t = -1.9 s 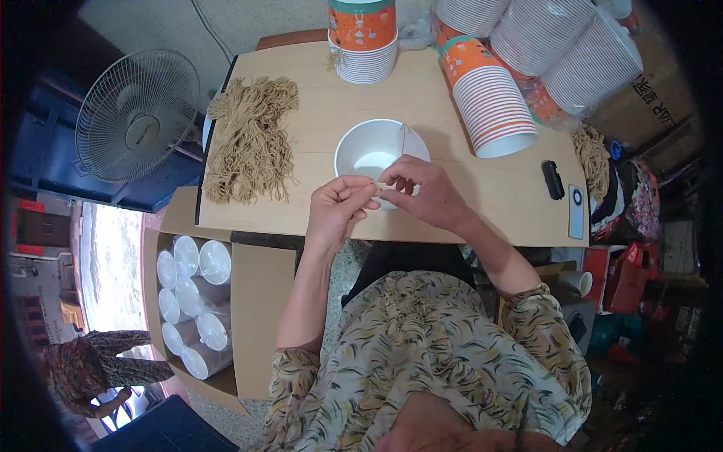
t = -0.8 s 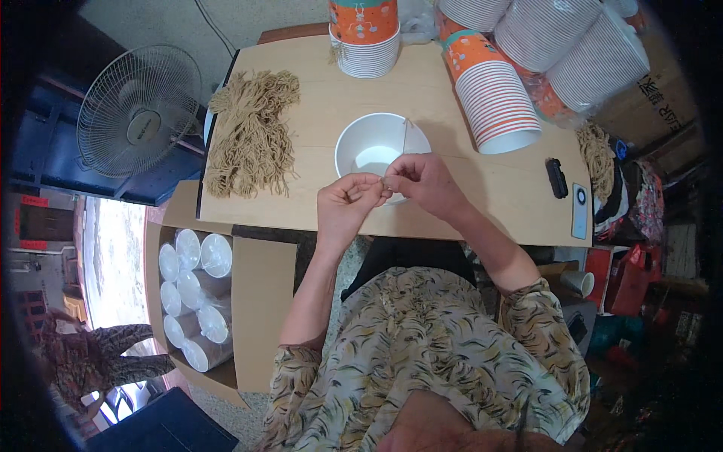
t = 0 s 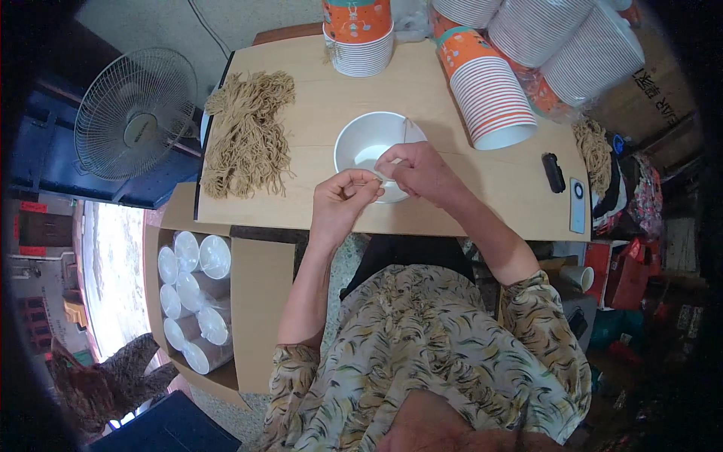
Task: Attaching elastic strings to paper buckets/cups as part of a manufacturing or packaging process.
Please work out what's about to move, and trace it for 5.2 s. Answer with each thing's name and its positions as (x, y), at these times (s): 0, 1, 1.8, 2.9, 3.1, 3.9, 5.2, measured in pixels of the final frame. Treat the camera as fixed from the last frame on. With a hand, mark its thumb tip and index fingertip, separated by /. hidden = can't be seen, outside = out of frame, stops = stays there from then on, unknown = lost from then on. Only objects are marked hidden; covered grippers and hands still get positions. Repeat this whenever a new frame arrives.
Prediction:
tan string: (404, 133) (408, 137) (408, 137) (410, 137) (411, 138) (411, 139) (383, 177)
right hand: (383, 166)/(382, 170) (383, 182)/(387, 183) (382, 178)/(383, 182) (381, 172)/(389, 182) (383, 172)/(388, 182) (380, 174)/(386, 183) (385, 170)/(385, 175)

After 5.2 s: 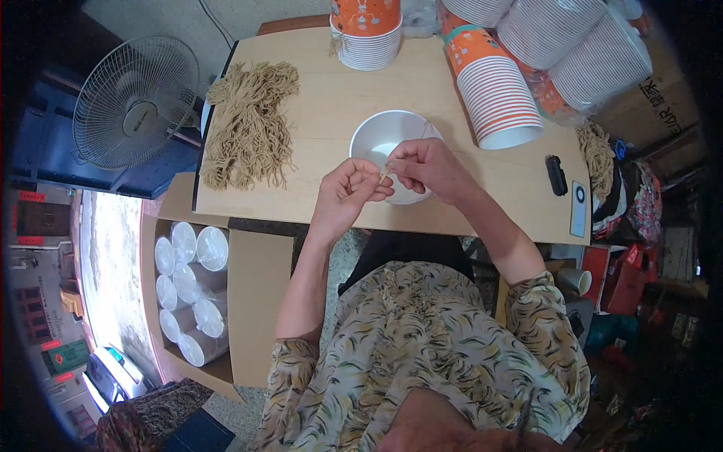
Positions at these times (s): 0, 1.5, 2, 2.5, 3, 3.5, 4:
orange paper bucket: (394, 149) (394, 150) (394, 150) (395, 150) (399, 151) (402, 146) (423, 137)
tan string: (387, 173) (386, 163) (386, 162) (388, 160) (400, 159) (413, 158) (365, 154)
left hand: (377, 176)/(379, 172) (383, 170)/(389, 168) (377, 173)/(384, 170) (382, 170)/(383, 164) (378, 183)/(379, 182) (390, 191)/(391, 174) (351, 155)/(367, 155)
right hand: (389, 166)/(389, 171) (386, 161)/(392, 164) (387, 154)/(391, 158) (392, 154)/(392, 156) (413, 153)/(414, 155) (438, 138)/(436, 141) (447, 141)/(464, 72)

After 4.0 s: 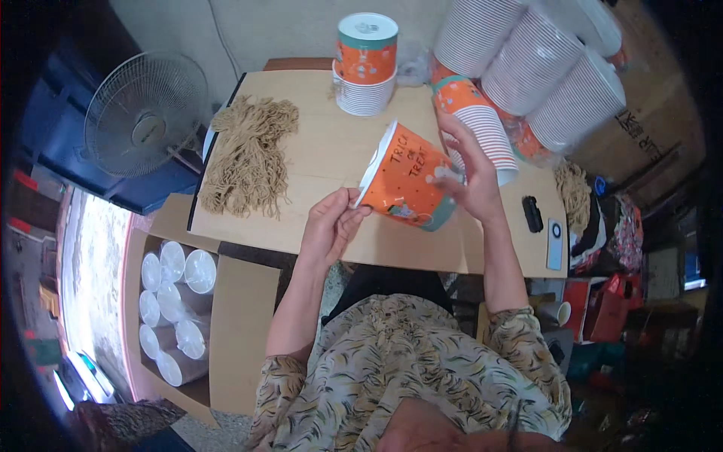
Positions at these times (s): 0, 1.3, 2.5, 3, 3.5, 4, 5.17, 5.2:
orange paper bucket: (407, 177) (388, 158) (390, 1) (374, 28) (364, 54) stops
tan string: (355, 192) (331, 169) (333, 48) (331, 58) (348, 94) hidden hidden hidden
orange paper bucket: (503, 176) (503, 176) (503, 176) (503, 176) (503, 176) (503, 176) (493, 188) (493, 190)
left hand: (343, 192)/(357, 192) (307, 167)/(320, 158) (287, 13)/(294, 8) (321, 41)/(326, 42) (308, 60)/(314, 64) (412, 177)/(411, 173) (474, 190)/(469, 186) (475, 191)/(470, 188)
right hand: (428, 182)/(445, 121) (430, 170)/(425, 130) (428, 20)/outside (363, 8)/outside (336, 27)/(368, 6) (414, 90)/(423, 71) (511, 188)/(518, 193) (512, 191)/(520, 195)

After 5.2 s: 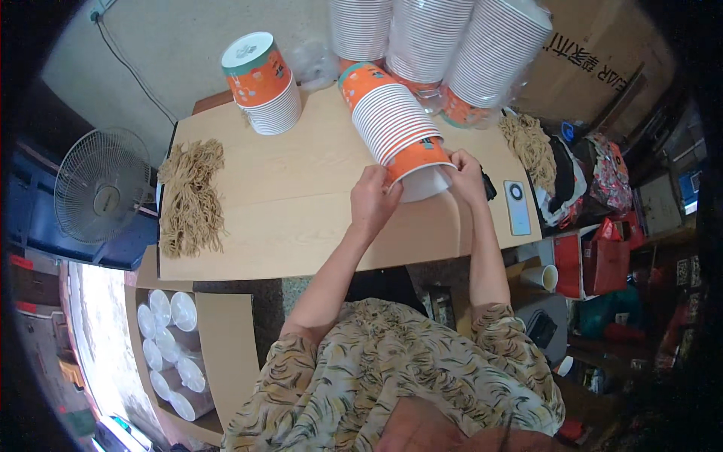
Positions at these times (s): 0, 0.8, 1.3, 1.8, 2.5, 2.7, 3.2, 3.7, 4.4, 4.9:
orange paper bucket: (420, 172) (318, 226) (297, 236) (295, 239) (296, 238) (297, 236) (284, 186) stops
tan string: hidden hidden hidden hidden hidden hidden hidden hidden (230, 224) (273, 256)
left hand: (395, 179)/(387, 177) (283, 226)/(296, 224) (265, 243)/(276, 229) (270, 243)/(278, 230) (277, 245)/(283, 226) (279, 244)/(284, 227) (274, 235)/(279, 224) (229, 238)/(226, 231) (240, 238)/(245, 238) (317, 276)/(316, 255)
right hand: (444, 166)/(454, 168) (322, 266)/(336, 198) (306, 272)/(305, 212) (303, 278)/(297, 223) (298, 270)/(287, 224) (297, 266)/(289, 221) (314, 257)/(315, 248) (327, 260)/(325, 253) (328, 261)/(326, 256) (328, 247)/(311, 255)

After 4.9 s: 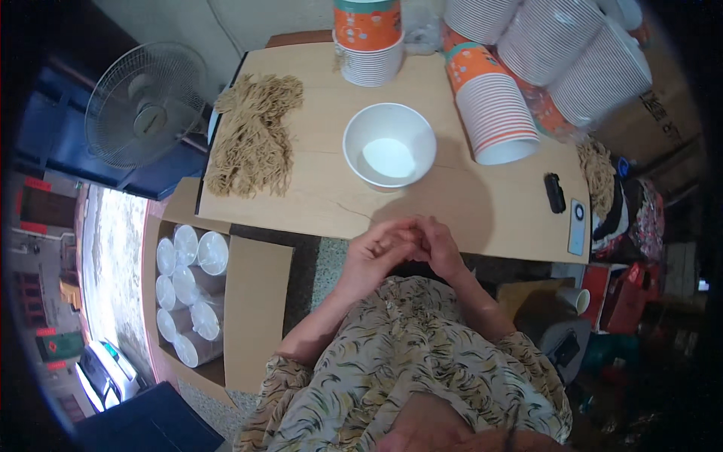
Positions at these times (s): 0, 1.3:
orange paper bucket: (390, 146) (388, 163)
tan string: (361, 215) (400, 204)
left hand: (412, 248)/(416, 225) (366, 213)/(374, 198)
right hand: (426, 219)/(400, 222) (414, 201)/(414, 200)

